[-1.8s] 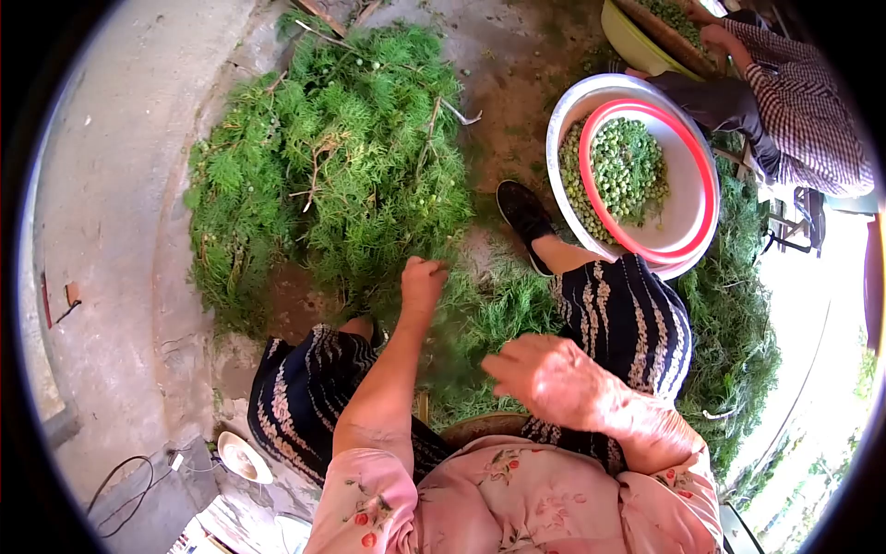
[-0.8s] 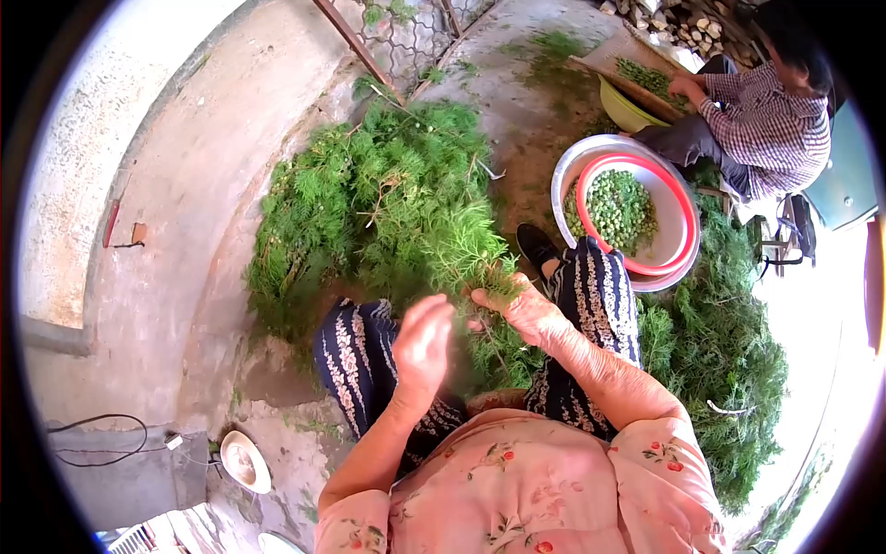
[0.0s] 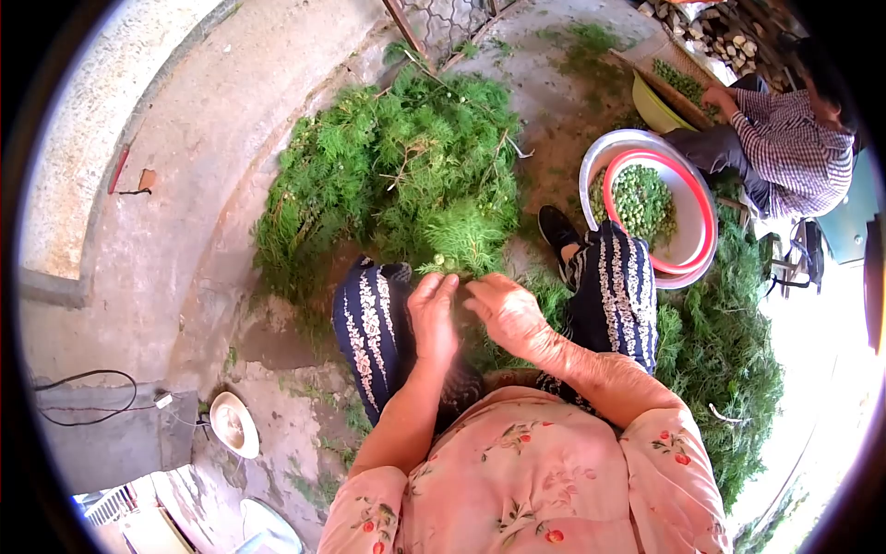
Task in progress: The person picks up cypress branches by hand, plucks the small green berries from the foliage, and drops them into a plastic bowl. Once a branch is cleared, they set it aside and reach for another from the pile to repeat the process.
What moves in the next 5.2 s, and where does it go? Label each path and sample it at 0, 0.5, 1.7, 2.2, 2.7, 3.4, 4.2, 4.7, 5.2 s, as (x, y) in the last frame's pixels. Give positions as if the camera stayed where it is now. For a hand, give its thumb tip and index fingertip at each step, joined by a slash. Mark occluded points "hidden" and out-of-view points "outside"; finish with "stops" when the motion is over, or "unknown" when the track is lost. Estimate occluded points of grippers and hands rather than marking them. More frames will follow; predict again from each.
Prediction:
small cypress sprig: (461, 242) (484, 273) (477, 265) (486, 289) hidden hidden hidden hidden hidden
left hand: (454, 278)/(452, 281) (488, 287)/(489, 284) (467, 279)/(472, 274) (457, 287)/(457, 279) (457, 303)/(457, 297) (471, 309)/(471, 311) (477, 344)/(484, 336) (454, 290)/(451, 276) (447, 274)/(444, 261)
right hand: (472, 305)/(474, 285) (481, 280)/(485, 254) (657, 190)/(644, 186) (629, 190)/(614, 184) (605, 183)/(588, 179) (583, 174)/(566, 174) (572, 188)/(560, 188) (577, 187)/(562, 185) (579, 188)/(564, 187)

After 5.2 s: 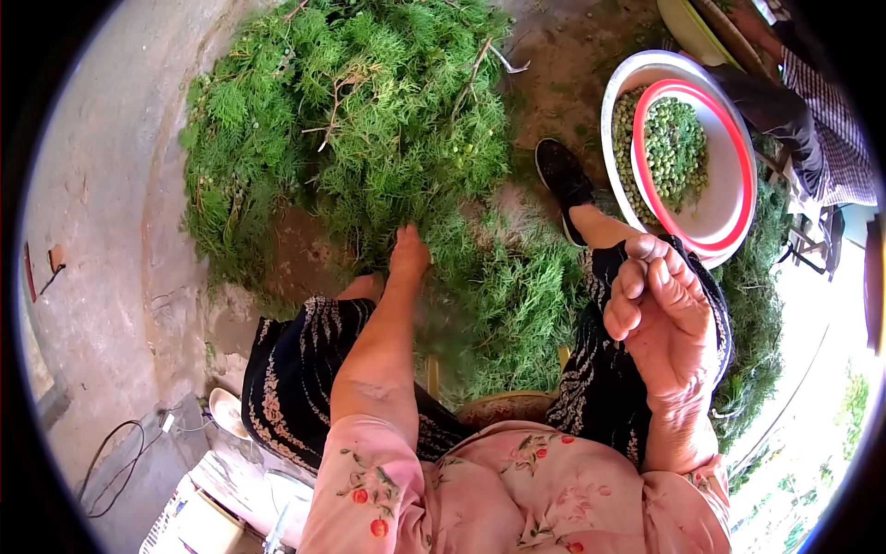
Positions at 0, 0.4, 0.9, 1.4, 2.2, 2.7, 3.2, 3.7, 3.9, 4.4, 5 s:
forked cypress branch with green berries: (408, 187) (417, 179) (403, 173) (389, 327) (364, 323) (412, 303) (446, 287) (425, 294) (420, 294) (440, 305) (466, 303)
left hand: (417, 245)/(412, 225) (425, 231)/(413, 225) (414, 279)/(397, 261) (381, 410)/(397, 399) (354, 391)/(372, 382) (428, 391)/(431, 377) (464, 379)/(453, 352) (451, 379)/(445, 358) (447, 372)/(439, 358) (453, 378)/(452, 362) (462, 382)/(464, 366)
right hand: (666, 259)/(635, 240) (665, 263)/(633, 243) (608, 279)/(588, 274) (520, 352)/(504, 320) (511, 397)/(517, 370) (509, 403)/(500, 366) (482, 390)/(479, 363) (478, 386)/(483, 356) (481, 388)/(476, 357) (479, 381)/(484, 319) (480, 359)/(477, 319)

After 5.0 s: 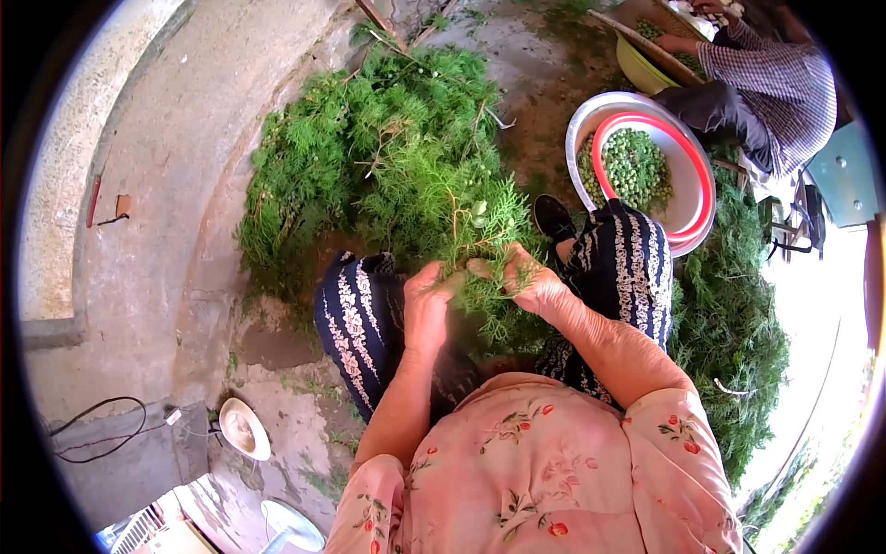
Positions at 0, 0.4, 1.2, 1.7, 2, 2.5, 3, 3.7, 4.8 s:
forked cypress branch with green berries: (464, 233) (463, 236) (443, 252) (435, 261) (437, 265) (437, 265) (438, 265) (445, 250) (441, 255)
left hand: (460, 273)/(462, 266) (467, 280)/(464, 268) (458, 269)/(457, 272) (460, 272)/(453, 289) (458, 273)/(452, 289) (455, 274)/(455, 292) (458, 275)/(453, 291) (481, 264)/(470, 276) (477, 270)/(469, 282)
right hand: (474, 267)/(473, 251) (471, 262)/(467, 244) (473, 261)/(475, 251) (470, 272)/(471, 271) (471, 270)/(465, 272) (480, 270)/(469, 261) (476, 248)/(474, 255) (492, 233)/(491, 239) (516, 212)/(513, 216)

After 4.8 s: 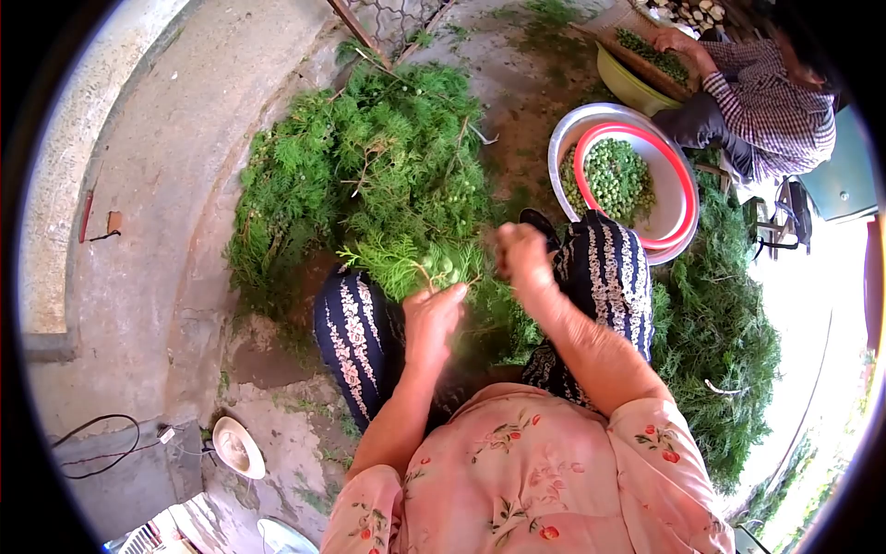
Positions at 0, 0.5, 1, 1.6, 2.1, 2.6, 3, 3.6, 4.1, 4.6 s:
forked cypress branch with green berries: (426, 271) (412, 281) (411, 263) (417, 264) (416, 271) (435, 287) (436, 284) (443, 273) (429, 246) (468, 164)
left hand: (462, 285)/(454, 297) (458, 288)/(451, 304) (443, 279)/(444, 293) (437, 276)/(439, 283) (437, 274)/(447, 280) (431, 288)/(444, 297) (448, 287)/(458, 299) (447, 291)/(454, 305) (444, 248)/(468, 252) (463, 176)/(462, 172)
right hand: (499, 227)/(496, 230) (469, 256)/(462, 248) (456, 277)/(456, 266) (449, 289)/(451, 277) (453, 286)/(454, 277) (473, 247)/(470, 242) (457, 276)/(450, 273) (511, 217)/(505, 217) (690, 152)/(668, 157) (649, 90)/(640, 83)

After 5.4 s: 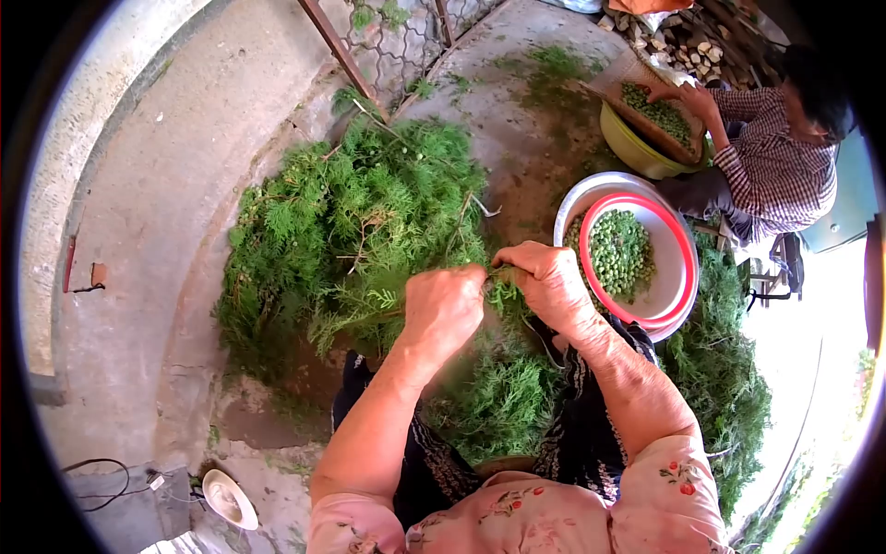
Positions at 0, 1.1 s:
forked cypress branch with green berries: (415, 298) (378, 241)
left hand: (469, 285)/(471, 289) (341, 229)/(363, 230)
right hand: (510, 272)/(501, 259) (456, 324)/(460, 267)

